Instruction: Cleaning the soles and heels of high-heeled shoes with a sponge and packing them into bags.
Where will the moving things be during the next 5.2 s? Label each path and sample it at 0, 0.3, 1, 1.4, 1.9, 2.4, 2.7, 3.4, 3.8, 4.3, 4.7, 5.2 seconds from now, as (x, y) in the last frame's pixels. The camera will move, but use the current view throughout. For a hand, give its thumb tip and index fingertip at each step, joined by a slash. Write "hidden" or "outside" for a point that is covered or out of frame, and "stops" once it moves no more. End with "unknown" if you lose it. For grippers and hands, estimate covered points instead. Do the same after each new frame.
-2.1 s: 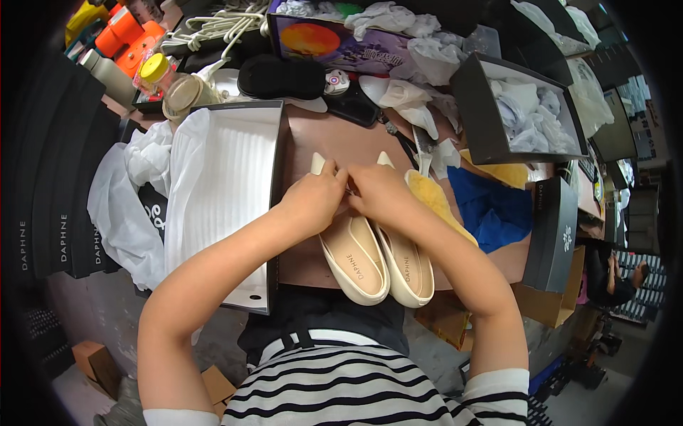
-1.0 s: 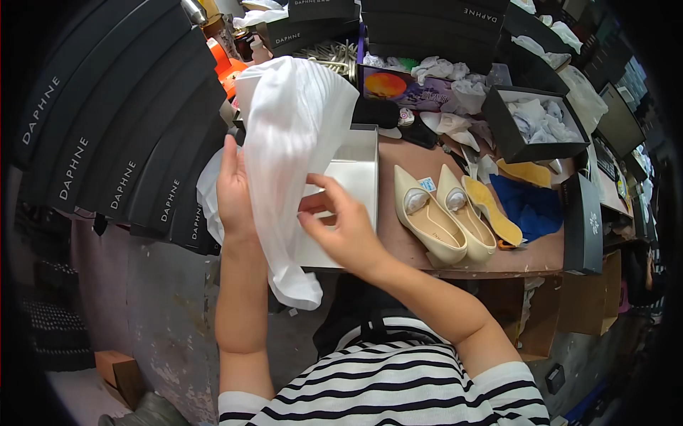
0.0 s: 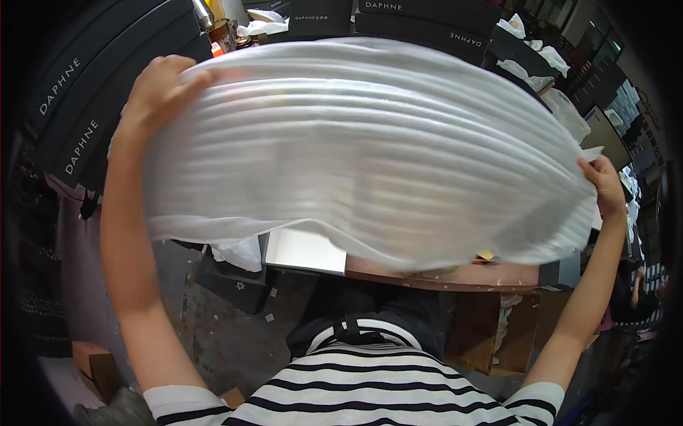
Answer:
cream high-heeled shoe: (419, 254) (419, 254) (419, 254) (419, 254) (419, 254) (419, 254) (419, 254) (469, 302) (422, 255) (368, 220) (356, 197) (332, 177)
white ribbed foam sheet: (357, 154) (355, 199) (323, 205) (318, 201) (322, 191) (264, 203) stops
white shoe dust bag: (240, 253) (240, 253) (240, 253) (197, 157) (117, 101) (390, 215) (325, 218) (414, 175) (413, 200) (348, 182) (359, 198) (359, 140)
left hand: (215, 77)/(187, 91) (283, 154)/(298, 123) (277, 180)/(276, 166) (218, 164)/(215, 155) (79, 145)/(80, 143) (318, 228)/(290, 238) (245, 188)/(242, 166) (351, 120)/(365, 97) (324, 155)/(321, 155) (286, 224)/(295, 198) (351, 338)/(345, 292) (266, 84)/(262, 113)
right hand: (579, 161)/(574, 162) (523, 204)/(531, 173) (296, 241)/(299, 191) (304, 251)/(309, 224) (294, 220)/(293, 206) (394, 136)/(391, 113) (434, 241)/(457, 205) (544, 357)/(529, 330) (445, 300)/(445, 274) (394, 241)/(379, 243) (376, 231)/(380, 208) (460, 54)/(456, 50)

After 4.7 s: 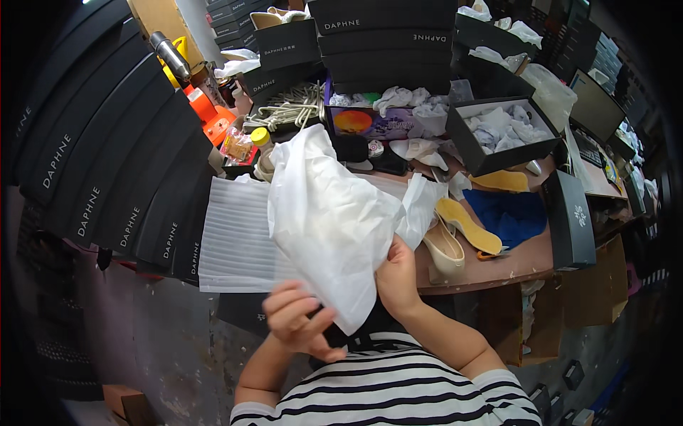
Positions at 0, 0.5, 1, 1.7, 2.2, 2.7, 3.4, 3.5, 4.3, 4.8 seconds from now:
cream high-heeled shoe: (344, 218) (302, 210) (294, 232) (319, 223) hidden hidden hidden hidden hidden hidden
cream high-heeled shoe: (442, 244) (442, 244) (442, 244) (442, 244) (442, 244) (442, 244) (442, 244) (442, 244) (441, 232) (499, 278)
white ribbed foam sheet: (251, 234) (251, 234) (251, 234) (337, 214) (339, 222) stops
white shoe dust bag: (331, 224) (287, 185) (272, 224) (311, 223) (318, 192) stops
white shoe dust bag: (242, 192) (242, 192) (242, 192) (242, 192) (242, 192) (246, 188) (428, 215) (392, 240) (302, 109) (472, 166)
left hand: (350, 350)/(336, 309) (233, 138)/(238, 161) (188, 226)/(154, 226) (233, 216)/(256, 208) (315, 254)/(326, 232) (230, 200)/(228, 188) (238, 229)/(230, 206) (293, 254)/(281, 197) (253, 29)/(228, 33) (447, 134)/(436, 129)
right hand: (368, 247)/(368, 225) (389, 68)/(390, 63) (316, 171)/(298, 176) (313, 198)/(341, 201) (312, 304)/(333, 292) (324, 268)/(322, 250) (418, 254)/(433, 234) (385, 289)/(380, 272) (443, 269)/(455, 243) (535, 332)/(518, 292)

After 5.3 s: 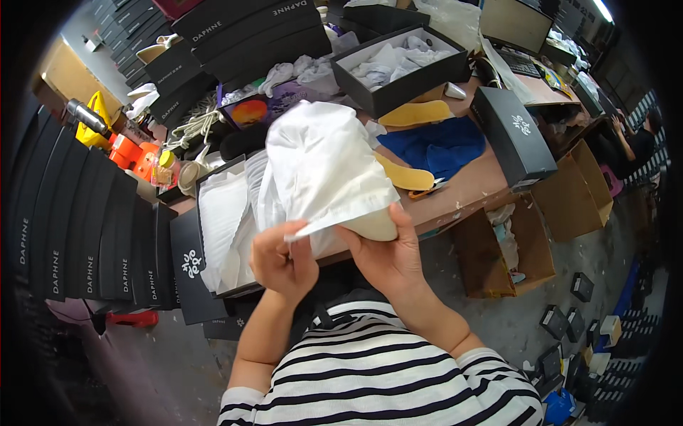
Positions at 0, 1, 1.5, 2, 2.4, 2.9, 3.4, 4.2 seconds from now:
cream high-heeled shoe: (357, 202) (371, 189) (389, 150) (224, 241) (229, 233) (237, 224) (246, 229) hidden
white ribbed foam sheet: (240, 218) (240, 218) (240, 218) (240, 218) (240, 218) (240, 218) (240, 218) (218, 224)
white shoe dust bag: (323, 170) (367, 177) (388, 135) (213, 253) (220, 247) (233, 237) (242, 238) (234, 277)
left hand: (301, 227)/(293, 224) (369, 269)/(366, 246) (196, 288)/(208, 263) (229, 235)/(229, 213) (236, 226)/(227, 216) (235, 201)/(223, 200) (228, 191)/(229, 184) (264, 308)/(252, 287)
right hand: (395, 204)/(366, 186) (403, 204)/(388, 192) (356, 173)/(365, 141) (217, 254)/(211, 223) (213, 259)/(213, 232) (225, 269)/(234, 258) (232, 275)/(235, 263) (269, 299)/(264, 282)

